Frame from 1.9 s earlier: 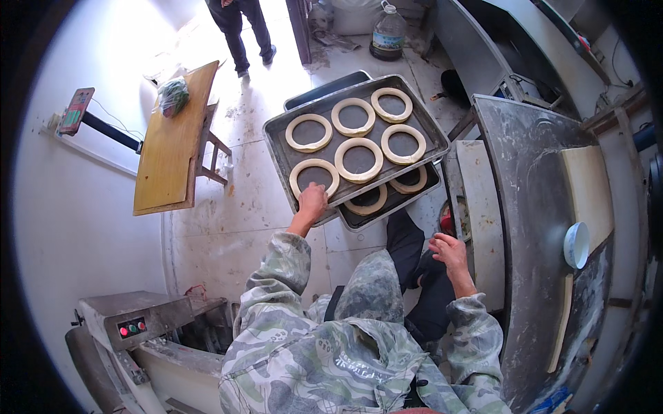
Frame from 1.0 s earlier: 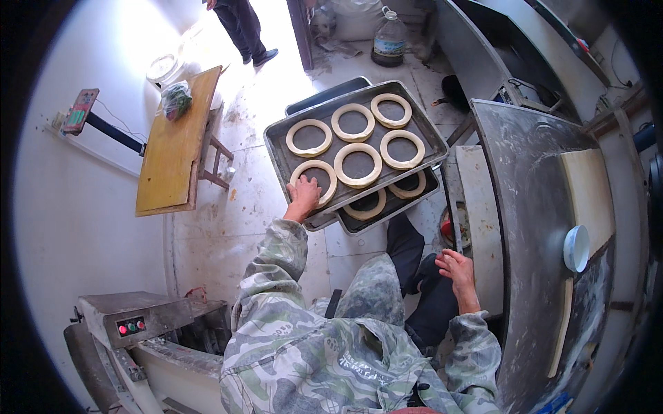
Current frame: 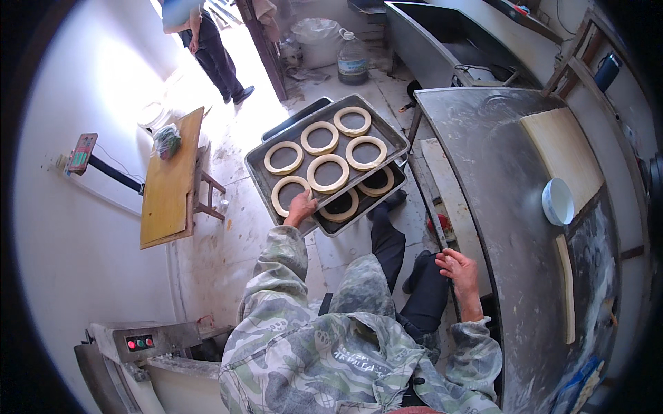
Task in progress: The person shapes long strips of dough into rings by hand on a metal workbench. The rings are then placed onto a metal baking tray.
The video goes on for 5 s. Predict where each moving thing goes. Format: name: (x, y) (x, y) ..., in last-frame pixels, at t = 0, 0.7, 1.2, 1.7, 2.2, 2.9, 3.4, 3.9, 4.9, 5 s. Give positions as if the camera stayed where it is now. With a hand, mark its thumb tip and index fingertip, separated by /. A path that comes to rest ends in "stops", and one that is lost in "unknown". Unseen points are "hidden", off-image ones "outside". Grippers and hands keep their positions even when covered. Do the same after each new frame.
pale dough strip / ring: (566, 289) (566, 289) (566, 289) (561, 290) (542, 301) (528, 294) (540, 275) (538, 282) (529, 287) (529, 288)
left hand: (317, 200)/(308, 189) (362, 171)/(358, 159) (541, 264)/(549, 254) (550, 258)/(556, 255) (535, 272)/(536, 269) (515, 264)/(516, 254) (510, 263)/(511, 251) (506, 287)/(514, 289) (508, 297)/(518, 296) (509, 297)/(517, 297)
right hand: (449, 256)/(445, 250) (493, 272)/(489, 263) (556, 308)/(562, 301) (558, 304)/(562, 298) (546, 327)/(545, 325) (533, 329)/(535, 331) (529, 318)/(536, 314) (518, 324)/(520, 317) (512, 304)/(518, 296) (516, 308)/(525, 301)

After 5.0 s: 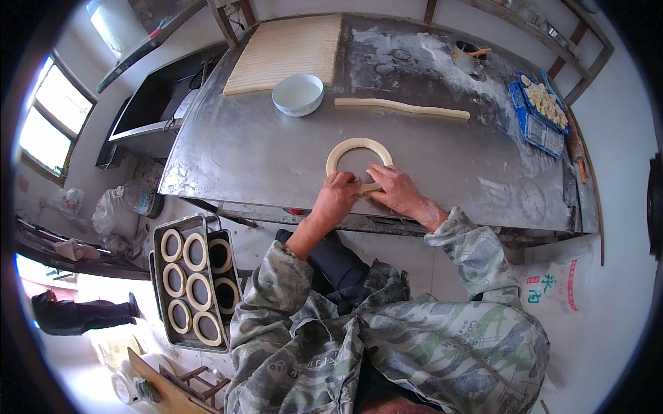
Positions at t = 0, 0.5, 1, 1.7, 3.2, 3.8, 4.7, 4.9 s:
left hand: (355, 194)/(360, 184) (353, 187)/(358, 179) (357, 188)/(358, 185) (363, 183)/(360, 181) (362, 188)/(362, 185) (352, 192)/(354, 186) (333, 169)/(324, 162) (338, 165)/(326, 158)
right hand: (372, 189)/(371, 175) (371, 187)/(372, 184) (369, 185)/(368, 182) (367, 180)/(367, 176) (376, 182)/(376, 178) (367, 190)/(369, 190) (372, 160)/(378, 147) (376, 156)/(380, 147)

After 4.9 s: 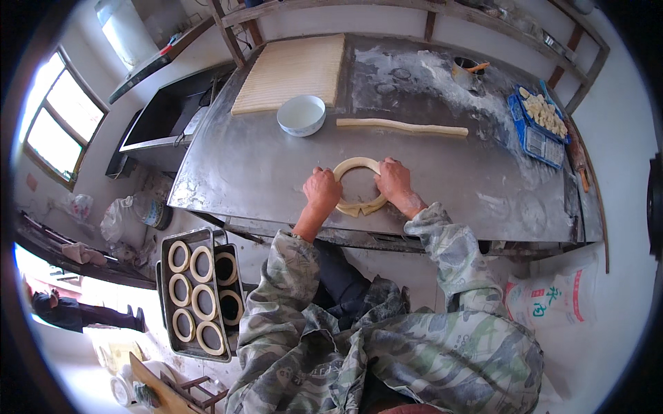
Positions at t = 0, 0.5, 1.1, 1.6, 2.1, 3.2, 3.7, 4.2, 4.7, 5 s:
pale dough strip / ring: (359, 186) (354, 176) (353, 198) (352, 202) (357, 201) (354, 201) stops
left hand: (339, 184)/(328, 177) (324, 197)/(331, 188) (339, 179)/(340, 171) (348, 181)/(345, 175) (354, 181)/(348, 178) (353, 178)/(352, 176) (346, 179)/(346, 175) (349, 180)/(346, 178) (347, 185)/(346, 180) (346, 185)/(343, 182)
right hand: (376, 175)/(380, 166) (390, 183)/(386, 171) (357, 178)/(356, 168) (356, 177)/(351, 170) (357, 176)/(352, 171) (353, 189)/(349, 171) (350, 185)/(345, 169) (356, 182)/(345, 167) (362, 190)/(352, 172) (355, 203)/(350, 178)

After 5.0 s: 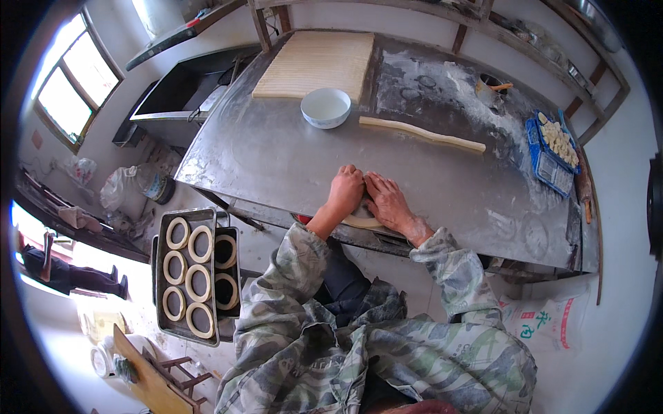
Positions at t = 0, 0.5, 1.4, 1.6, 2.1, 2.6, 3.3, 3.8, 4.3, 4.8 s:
pale dough strip / ring: (365, 202) (362, 202) (366, 203) (363, 203) (363, 201) (358, 187) stops
left hand: (361, 184)/(359, 181) (358, 184)/(357, 183) (365, 183)/(366, 181) (362, 187)/(362, 183) (341, 193)/(340, 188) (335, 209)/(338, 195) (342, 214)/(347, 207) (341, 214)/(346, 206) (346, 213)/(347, 206) (336, 185)/(323, 183)
right hand: (369, 203)/(368, 177) (366, 204)/(364, 181) (376, 196)/(374, 174) (374, 196)/(372, 174) (386, 193)/(388, 186) (382, 211)/(378, 197) (361, 211)/(358, 206) (360, 209)/(357, 205) (366, 208)/(362, 204) (376, 182)/(385, 173)

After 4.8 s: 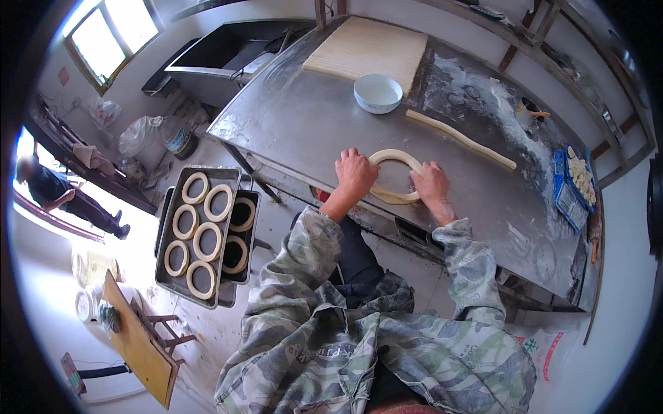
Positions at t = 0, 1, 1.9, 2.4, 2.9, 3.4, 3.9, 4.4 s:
pale dough strip / ring: (395, 176) (359, 148) stops
black baking tray: hidden (471, 256) (463, 263) (459, 264) (468, 269) (483, 281) (480, 279) hidden
left hand: (375, 168)/(363, 163) (357, 170)/(358, 156) (352, 173)/(356, 159) (385, 223)/(389, 216) (420, 240)/(420, 235) (416, 238)/(416, 233) (411, 234)/(411, 229) (413, 232)/(413, 227)
right hand: (414, 174)/(423, 168) (412, 224)/(410, 214) (465, 265)/(463, 262) (482, 283)/(481, 284) (494, 277)/(495, 280) (493, 279)/(501, 277) (488, 276)/(497, 273) (494, 281)/(499, 279)

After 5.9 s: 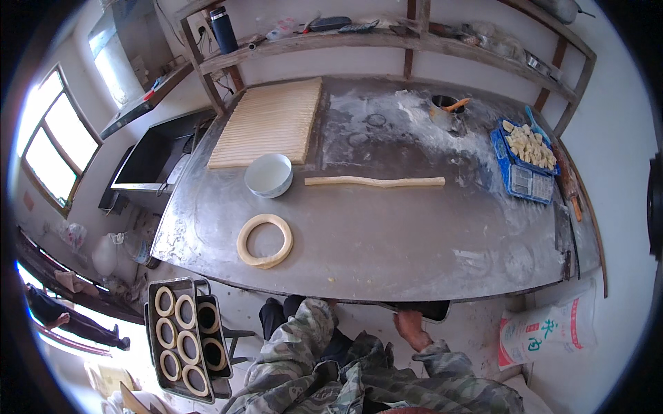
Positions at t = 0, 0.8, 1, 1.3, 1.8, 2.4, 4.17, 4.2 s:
right hand: (395, 315)/(398, 307) (370, 297)/(365, 284) (368, 296)/(363, 284) (361, 297)/(356, 285) (363, 299)/(355, 288) (358, 296)/(355, 286) (363, 293)/(361, 280) (362, 293)/(359, 281)

